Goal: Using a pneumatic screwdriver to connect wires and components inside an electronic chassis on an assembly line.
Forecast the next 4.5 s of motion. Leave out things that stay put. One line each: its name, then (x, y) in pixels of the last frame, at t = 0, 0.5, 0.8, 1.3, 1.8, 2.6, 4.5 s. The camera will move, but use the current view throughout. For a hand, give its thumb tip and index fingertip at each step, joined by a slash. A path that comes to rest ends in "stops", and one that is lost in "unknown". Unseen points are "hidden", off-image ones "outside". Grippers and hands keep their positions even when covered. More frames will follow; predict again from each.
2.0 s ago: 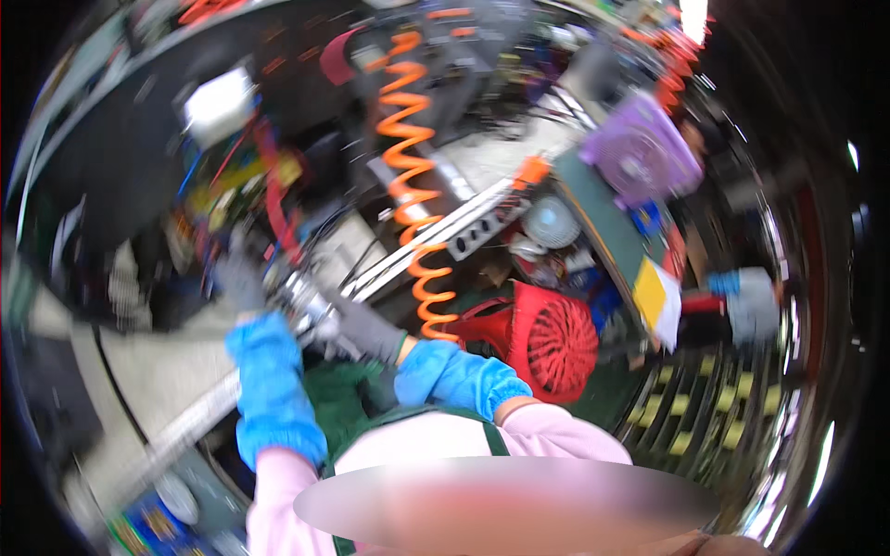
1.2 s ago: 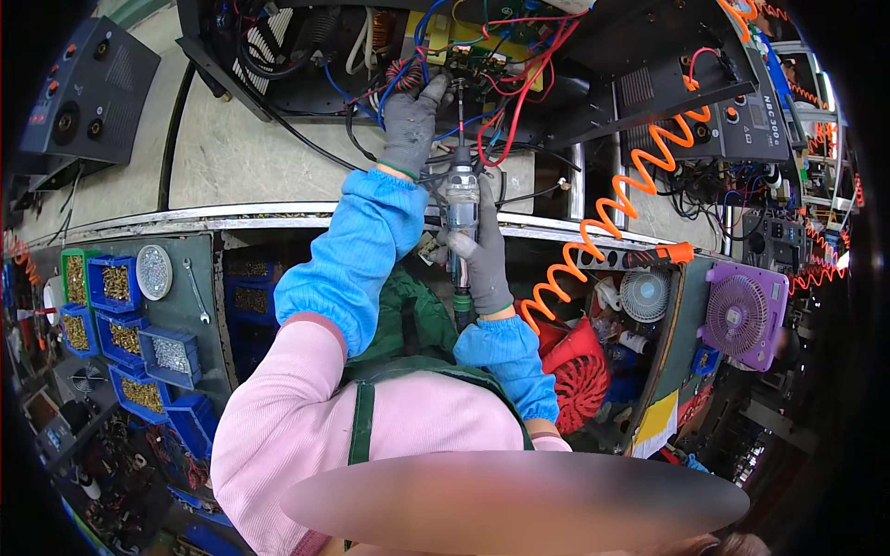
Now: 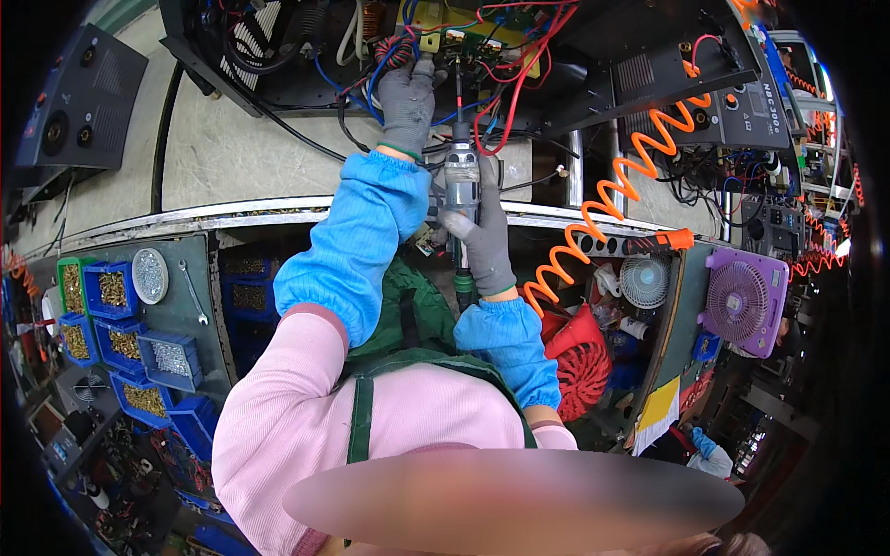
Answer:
silver pneumatic screwdriver: (462, 188) (456, 186) (460, 187) (457, 194) (454, 192) (438, 185) (433, 171)
right hand: (450, 217)/(482, 158) (430, 217)/(479, 159) (434, 219)/(482, 161) (466, 209)/(474, 156) (455, 209)/(474, 159) (436, 206)/(452, 154) (425, 180)/(452, 137)

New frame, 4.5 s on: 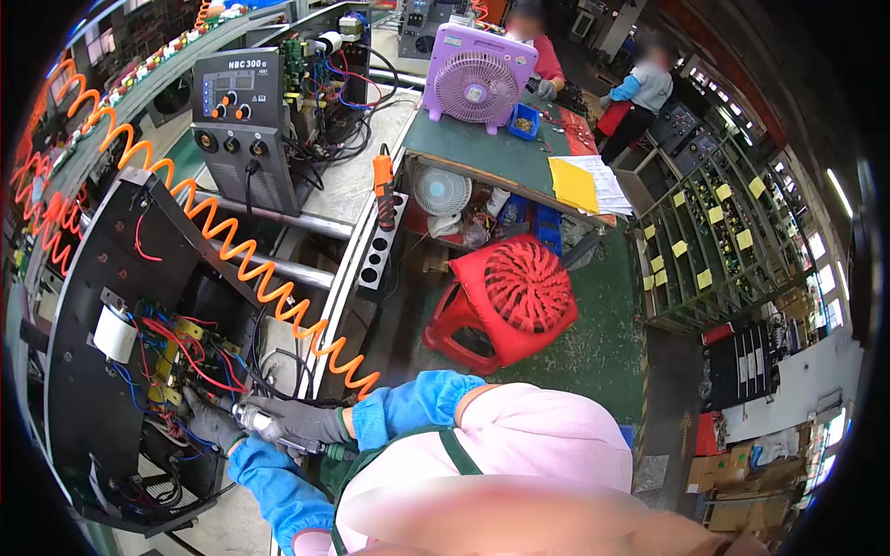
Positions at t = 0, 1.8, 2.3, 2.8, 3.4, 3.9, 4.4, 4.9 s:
right hand: (266, 435)/(245, 399) (274, 446)/(247, 406) (273, 434)/(253, 403) (275, 436)/(264, 423) (267, 443)/(245, 409) stops

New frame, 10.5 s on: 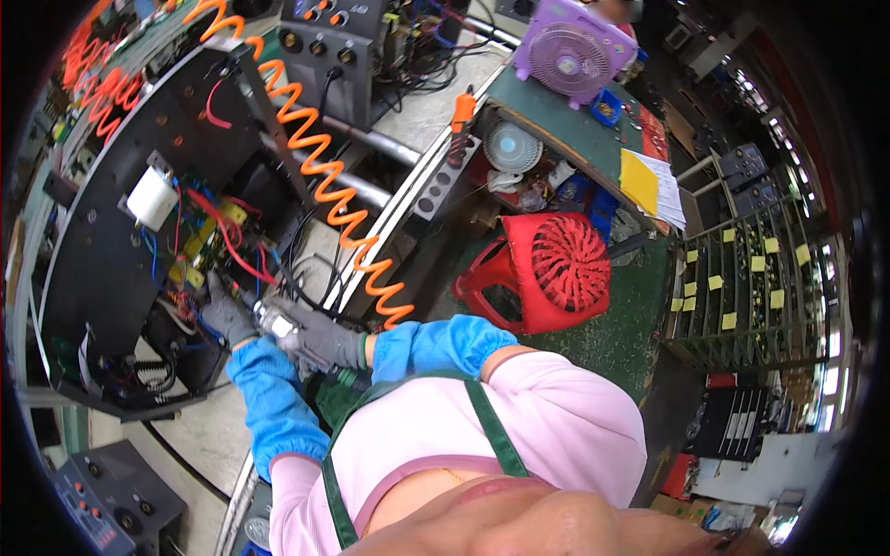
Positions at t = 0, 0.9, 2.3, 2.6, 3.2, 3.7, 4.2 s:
left hand: (213, 276)/(211, 272) (213, 277)/(211, 278) (240, 281)/(255, 268) (241, 284)/(255, 272) (238, 281)/(255, 268) (234, 278)/(249, 266) (228, 285)/(239, 275)
right hand: (283, 343)/(271, 299) (291, 343)/(279, 298) (291, 324)/(280, 298) (311, 334)/(310, 352) (310, 336)/(310, 345) (420, 252)/(400, 242) (624, 294)/(619, 289)

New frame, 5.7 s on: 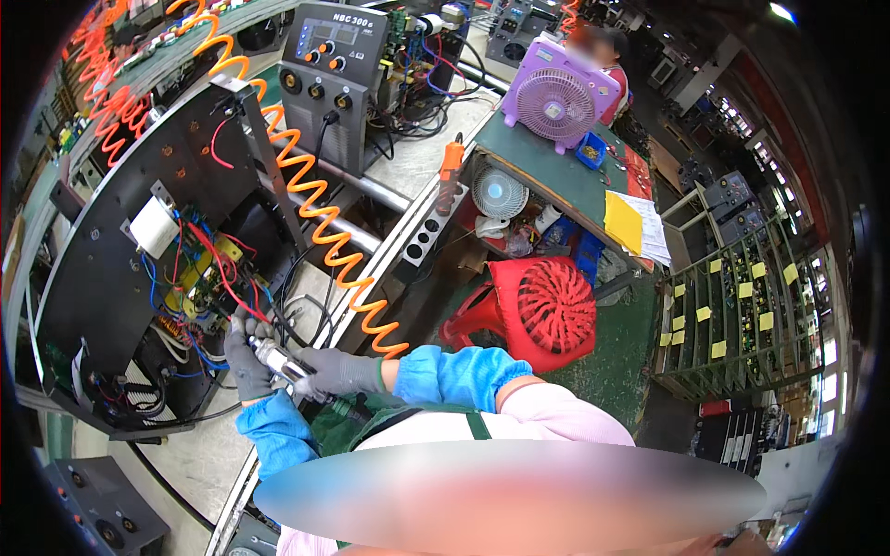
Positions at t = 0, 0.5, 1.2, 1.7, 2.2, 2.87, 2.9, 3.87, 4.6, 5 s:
left hand: (231, 315)/(245, 301) (231, 317)/(247, 301) (224, 318)/(239, 306) (224, 318)/(213, 313) (227, 318)/(217, 313) (229, 322)/(213, 312) (230, 322)/(214, 312) (227, 316)/(221, 311) (212, 302)/(210, 294) (209, 306)/(200, 301)
right hand: (300, 392)/(298, 371) (277, 378)/(269, 363) (285, 373)/(268, 330) (285, 371)/(269, 326) (288, 370)/(269, 325) (287, 373)/(266, 328) (287, 374)/(266, 329) (295, 362)/(279, 320) unknown

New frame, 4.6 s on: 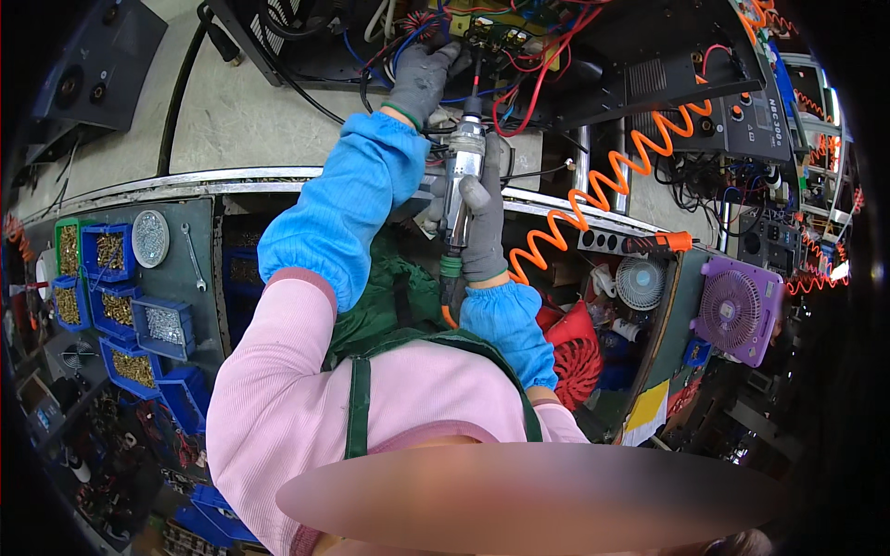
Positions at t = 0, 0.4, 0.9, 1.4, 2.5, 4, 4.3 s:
silver pneumatic screwdriver: (460, 167) (459, 169) (460, 170) (461, 166) (459, 165) (485, 265) (497, 294)
left hand: (458, 45)/(461, 38) (450, 43)/(446, 29) (463, 54)/(452, 34) (464, 48)/(457, 28) (467, 44)/(459, 30) (438, 48)/(440, 44) outside/(427, 3)

